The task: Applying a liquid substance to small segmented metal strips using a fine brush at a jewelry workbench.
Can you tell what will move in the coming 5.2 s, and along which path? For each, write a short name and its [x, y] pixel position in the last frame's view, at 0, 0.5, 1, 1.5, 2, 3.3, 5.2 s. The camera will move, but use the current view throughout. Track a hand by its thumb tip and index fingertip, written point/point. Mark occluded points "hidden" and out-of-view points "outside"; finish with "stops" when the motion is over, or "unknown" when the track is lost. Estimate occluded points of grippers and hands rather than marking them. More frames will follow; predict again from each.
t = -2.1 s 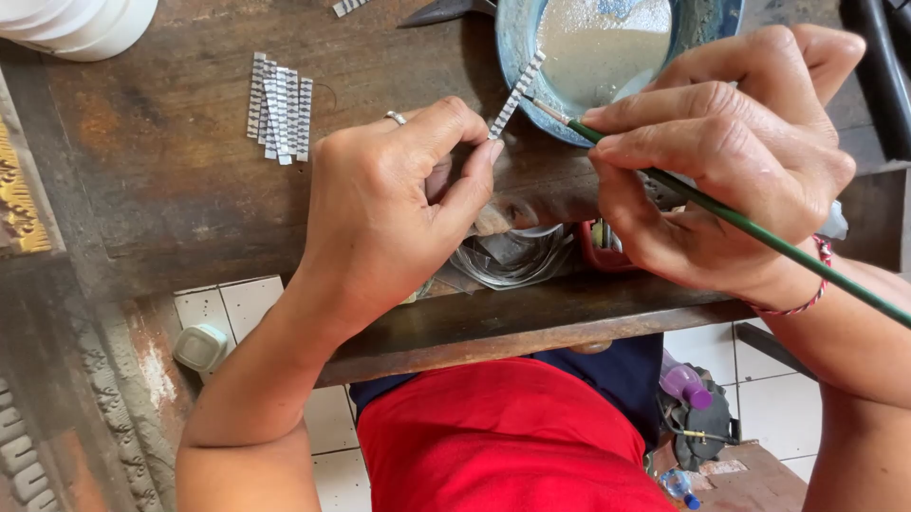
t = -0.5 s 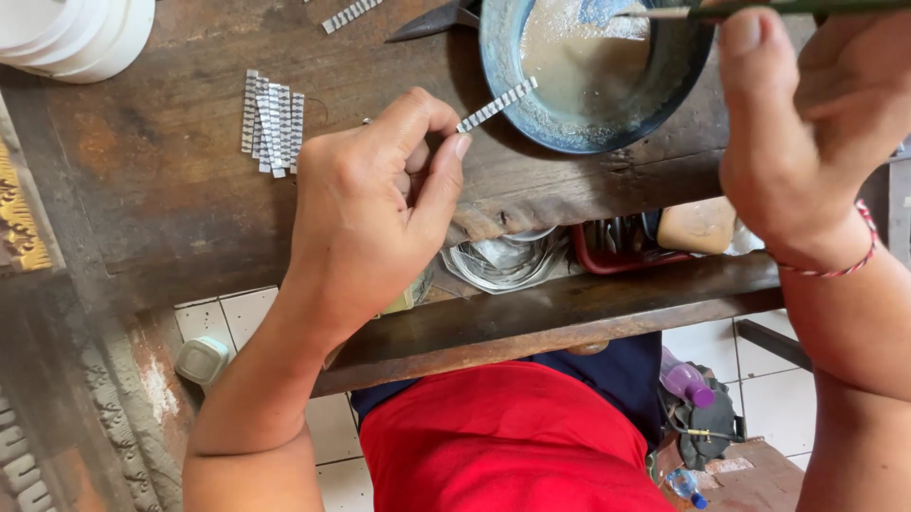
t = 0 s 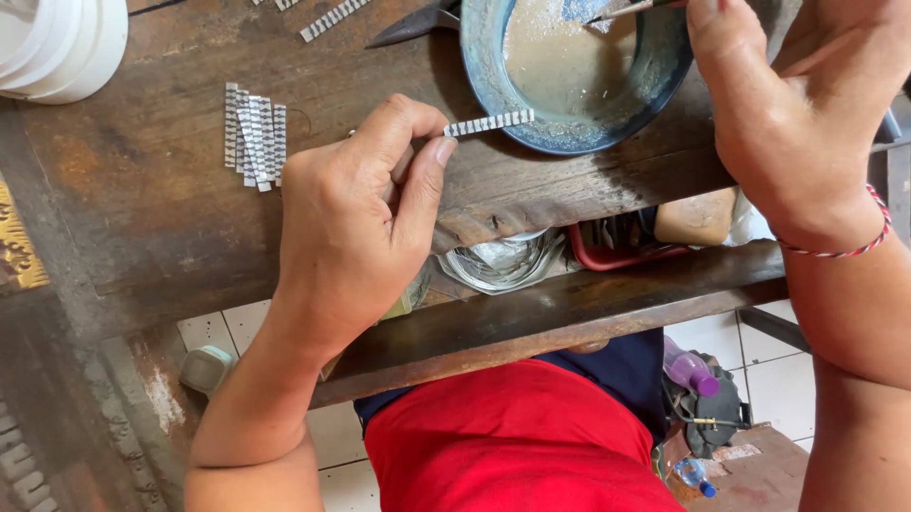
segmented silver metal strip: [488, 122] [491, 125] [490, 130] [491, 128] [489, 128] [489, 128] [477, 106]
fine green-handled paintbrush: [753, 39] [736, 78] [718, 118] [716, 125] [714, 123] [715, 121] hidden

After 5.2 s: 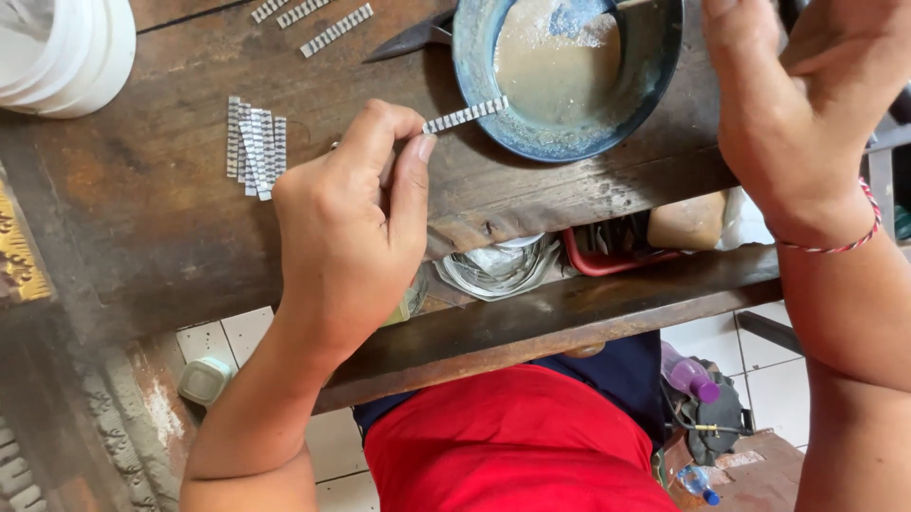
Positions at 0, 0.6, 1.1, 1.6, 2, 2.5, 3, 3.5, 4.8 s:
segmented silver metal strip: [465, 115] [477, 127] stops
fine green-handled paintbrush: hidden hidden [721, 38] [698, 103] [695, 112] [691, 113] [693, 111] [696, 108] [706, 131]

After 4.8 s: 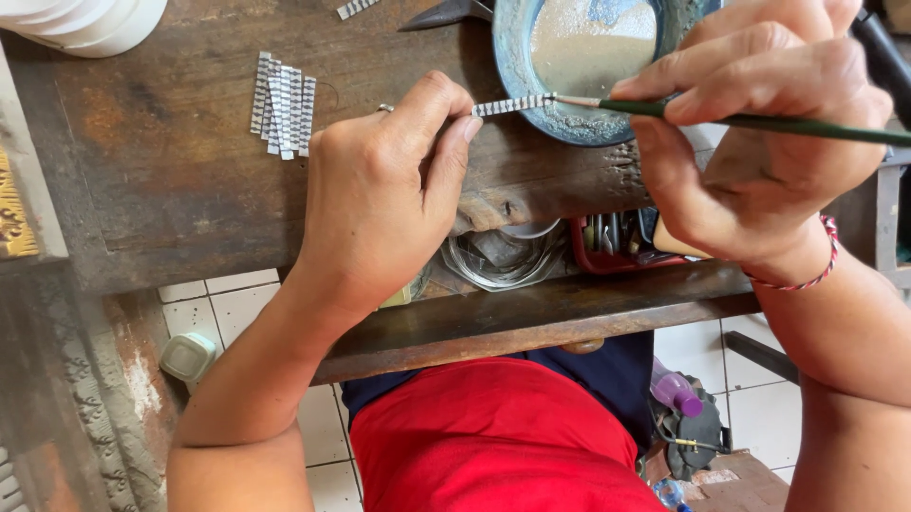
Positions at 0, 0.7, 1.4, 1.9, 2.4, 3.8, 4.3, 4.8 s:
fine green-handled paintbrush: [744, 121] [739, 181] [733, 176] [732, 177] [740, 163] [688, 3] [768, 79] [747, 106]
right hand: [644, 104]/[690, 110] [606, 123]/[629, 151] [604, 117]/[626, 144] [613, 116]/[631, 148] [622, 115]/[646, 146] outside [680, 81]/[748, 69] [630, 100]/[676, 108]

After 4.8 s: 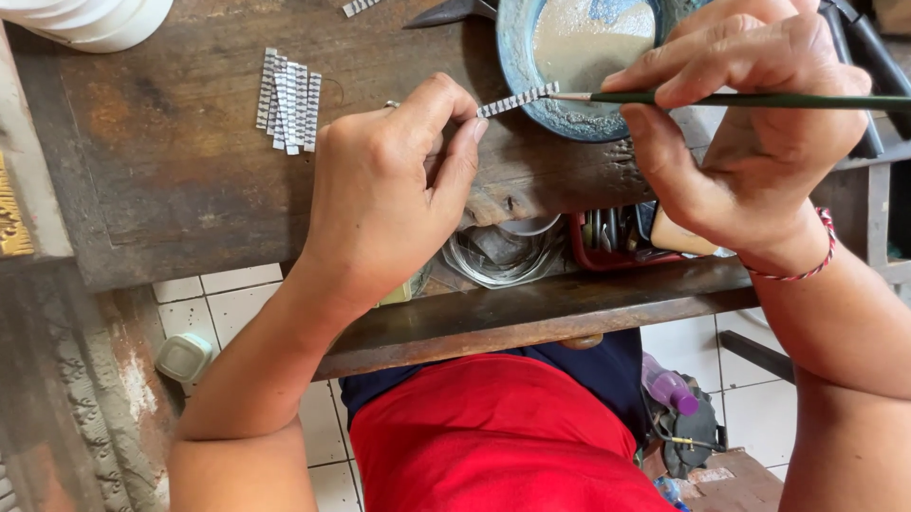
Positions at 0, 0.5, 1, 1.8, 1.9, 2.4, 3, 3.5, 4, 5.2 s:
fine green-handled paintbrush: [744, 100] [741, 107] [738, 107] [745, 101] [775, 43] [780, 41] [786, 39] [748, 93] [739, 93] [730, 139]
right hand: [631, 94]/[676, 102] [630, 95]/[669, 112] [630, 96]/[669, 115] [647, 81]/[700, 87] [694, 41]/[764, 26] unknown

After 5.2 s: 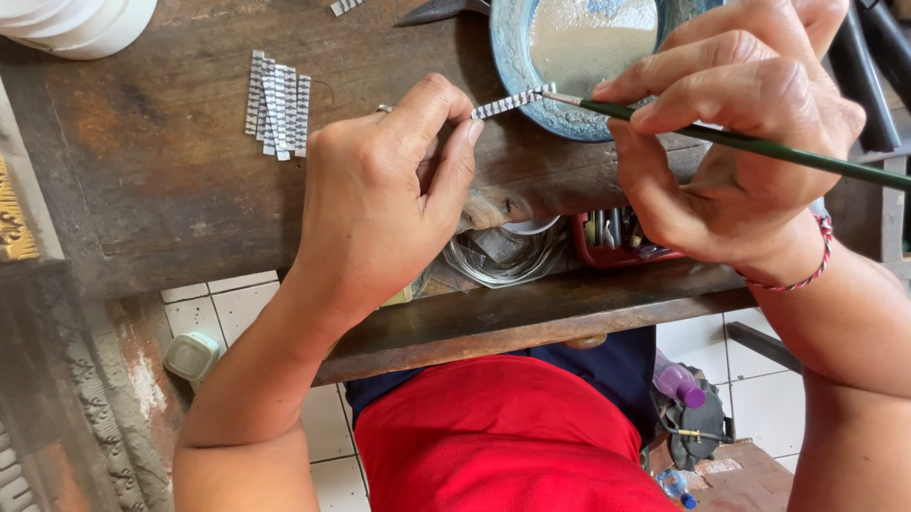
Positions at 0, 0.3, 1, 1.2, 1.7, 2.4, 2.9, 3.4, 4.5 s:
right hand: [627, 104]/[655, 122] [625, 102]/[653, 129] [622, 101]/[654, 128] [623, 106]/[655, 132] [625, 106]/[653, 127] [635, 103]/[678, 127] [639, 97]/[677, 117] [637, 99]/[669, 119] unknown

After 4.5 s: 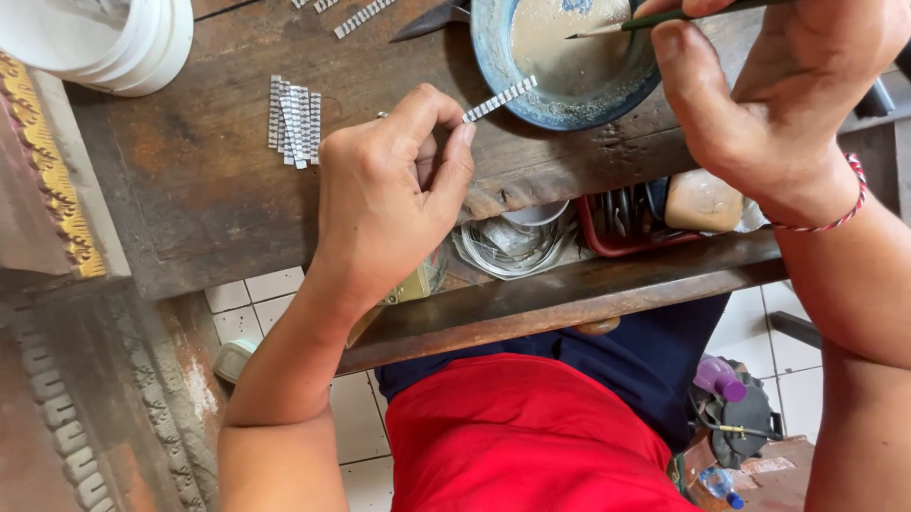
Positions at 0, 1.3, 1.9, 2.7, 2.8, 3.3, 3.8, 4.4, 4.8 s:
segmented silver metal strip: [500, 98] [498, 80] [495, 83] [495, 81] [495, 82] [481, 77] [492, 86] stops
fine green-handled paintbrush: hidden outside outside outside outside outside [693, 150] [688, 160] [684, 162]

